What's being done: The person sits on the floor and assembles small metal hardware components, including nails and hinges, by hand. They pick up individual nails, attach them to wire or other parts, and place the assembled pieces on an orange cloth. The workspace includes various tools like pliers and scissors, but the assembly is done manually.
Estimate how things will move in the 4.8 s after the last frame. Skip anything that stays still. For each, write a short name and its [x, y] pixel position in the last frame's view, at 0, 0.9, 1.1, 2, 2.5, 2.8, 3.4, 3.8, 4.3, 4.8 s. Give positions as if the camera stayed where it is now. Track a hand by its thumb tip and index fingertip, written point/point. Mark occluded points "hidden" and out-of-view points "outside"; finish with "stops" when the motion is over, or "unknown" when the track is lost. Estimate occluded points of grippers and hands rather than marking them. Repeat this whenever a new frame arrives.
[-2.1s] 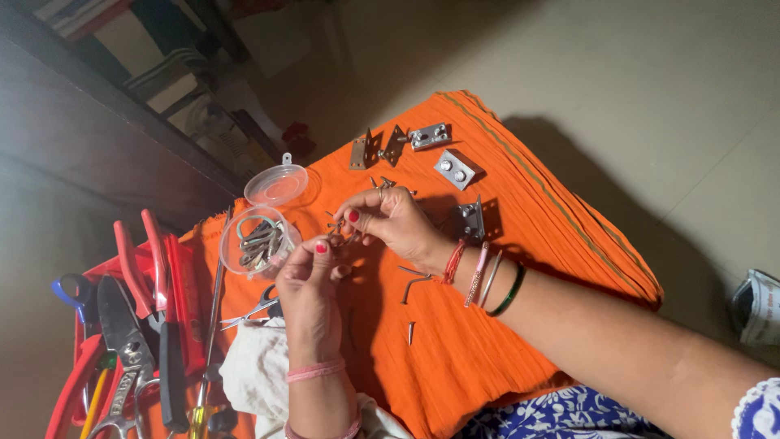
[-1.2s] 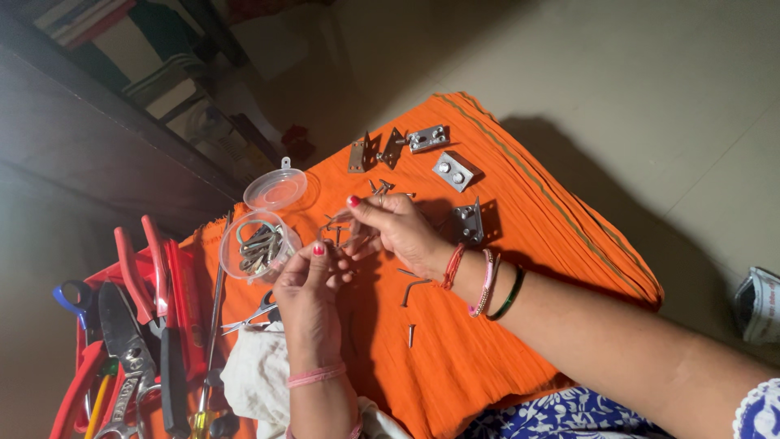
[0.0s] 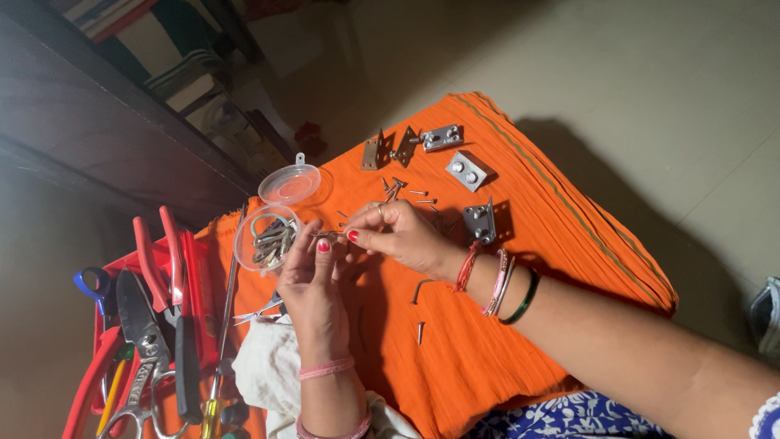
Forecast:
thin metal wire: [338, 235] [344, 237] [344, 243] [347, 231] [338, 237] [344, 230] [353, 227] [360, 228] [365, 221] [347, 231]
left hand: [327, 241]/[318, 221] [334, 241]/[339, 234] [335, 243]/[340, 238] [336, 233]/[333, 239] [331, 241]/[321, 228] [348, 236]/[345, 236] [335, 244]/[333, 243] [360, 244]/[347, 228] [368, 247]/[340, 226] [344, 237]/[345, 235]
right hand: [355, 237]/[344, 243] [355, 242]/[358, 242] [355, 250]/[362, 245] [355, 227]/[359, 234] [354, 244]/[337, 231] [361, 238]/[342, 228] [368, 226]/[356, 225] [370, 222]/[358, 219] [377, 202]/[375, 210] [356, 233]/[348, 231]

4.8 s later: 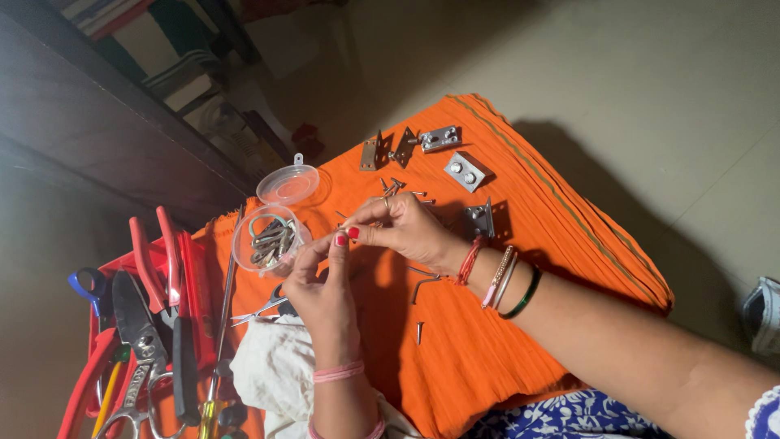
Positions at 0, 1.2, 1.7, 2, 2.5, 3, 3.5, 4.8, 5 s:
left hand: [342, 238]/[343, 236] [323, 246]/[315, 234] [333, 244]/[313, 224] [327, 241]/[322, 225] [329, 242]/[311, 226] [341, 242]/[311, 228] [340, 247]/[325, 231] [287, 252]/[298, 245] [298, 249]/[308, 248]
right hand: [354, 234]/[346, 232] [366, 209]/[364, 210] [363, 218]/[361, 215] [361, 227]/[362, 220] [358, 227]/[356, 226] [360, 218]/[355, 220] [362, 220]/[361, 220] [357, 225]/[355, 220] [363, 212]/[347, 213]

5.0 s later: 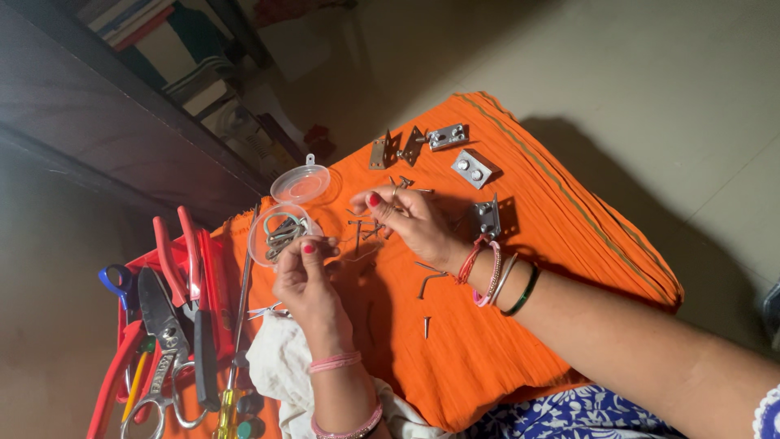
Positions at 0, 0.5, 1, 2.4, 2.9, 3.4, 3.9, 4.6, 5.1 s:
thin metal wire: [344, 232] [349, 227] [338, 225] [325, 266] [334, 259] [344, 248] [327, 255] [344, 253] [342, 263]
left hand: [309, 241]/[319, 240] [318, 240]/[327, 235] [268, 262]/[272, 257] [266, 233]/[262, 231] [265, 230]/[265, 217] [320, 234]/[332, 244] [286, 240]/[308, 243] [334, 254]/[337, 247] [331, 259]/[335, 255]
right hand: [372, 204]/[357, 206] [377, 205]/[374, 214] [395, 188]/[389, 197] [345, 270]/[362, 312] [359, 259]/[372, 271] [358, 237]/[369, 263] [349, 230]/[341, 256] [346, 230]/[350, 251] [352, 241]/[335, 243]

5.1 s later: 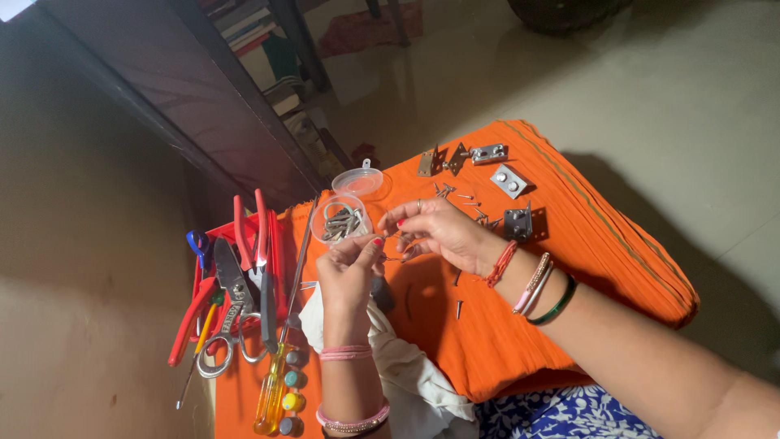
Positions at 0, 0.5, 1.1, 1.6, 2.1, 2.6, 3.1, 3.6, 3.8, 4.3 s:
thin metal wire: [389, 244] [398, 255] [399, 251] [390, 251] [388, 251] [388, 240] [421, 243] [354, 229] [397, 232] [374, 225]
left hand: [379, 240]/[382, 238] [373, 238]/[373, 236] [373, 239]/[371, 232] [370, 239]/[370, 235] [368, 235]/[368, 235] [375, 237]/[376, 234] [410, 239]/[410, 238] [338, 231]/[340, 228] [381, 220]/[380, 219] [359, 214]/[357, 210]
right hand: [401, 224]/[385, 226] [399, 237]/[387, 230] [407, 234]/[392, 228] [398, 235]/[389, 230] [401, 240]/[390, 239] [394, 226]/[394, 238] [382, 212]/[386, 220] [364, 211]/[373, 217] [355, 215]/[365, 221] [364, 214]/[377, 219]

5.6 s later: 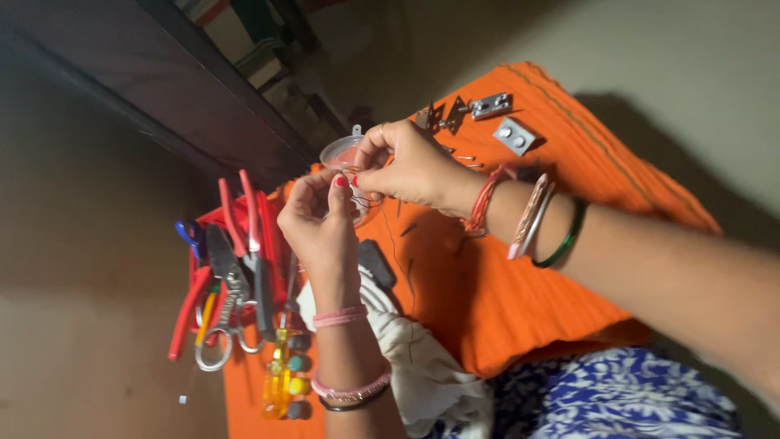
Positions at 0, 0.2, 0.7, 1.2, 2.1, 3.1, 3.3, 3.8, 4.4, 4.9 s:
thin metal wire: [362, 199] [375, 196] [370, 177] [361, 198] [382, 185] [371, 184] [371, 183] [381, 166] [372, 160] [384, 147]
left hand: [340, 176]/[340, 175] [351, 178]/[349, 179] [354, 177]/[351, 175] [316, 183]/[314, 182] [359, 196]/[360, 192] [362, 188]/[355, 185] [342, 195]/[344, 194] [337, 197]/[332, 196] [320, 190]/[264, 204] [356, 184]/[361, 183]
right hand: [358, 180]/[362, 173] [366, 175]/[371, 169] [376, 166]/[375, 165] [394, 143]/[386, 149] [407, 138]/[405, 143] [379, 176]/[371, 175] [389, 156]/[388, 160] [390, 152]/[385, 158] [373, 165]/[374, 185] [385, 152]/[381, 167]

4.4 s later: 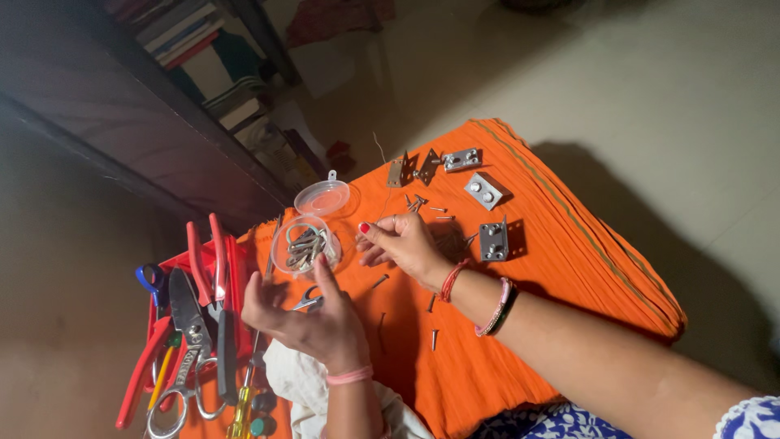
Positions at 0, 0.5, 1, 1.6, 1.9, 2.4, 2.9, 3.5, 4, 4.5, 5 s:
thin metal wire: [364, 222] [377, 214] [383, 220] [414, 175] [395, 163] [381, 176] [368, 181] [360, 180] [364, 188] [341, 245] [336, 262]
left hand: [316, 259]/[262, 274] [349, 251]/[354, 249] [318, 276]/[315, 276] [421, 188]/[416, 172] [384, 187]/[390, 180] [378, 193]/[385, 194] [353, 211]/[357, 216] [356, 206]/[354, 197] [362, 218]/[361, 212] [334, 263]/[322, 271] [303, 321]/[296, 317]
right hand: [365, 228]/[365, 245] [377, 215]/[372, 228] [411, 187]/[406, 199] [391, 225]/[388, 222] [416, 176]/[414, 160] [394, 135]/[391, 133] [370, 137]/[370, 119] [367, 148]/[355, 157] [362, 166]/[358, 174] [345, 221]/[338, 237] [342, 249]/[340, 260]

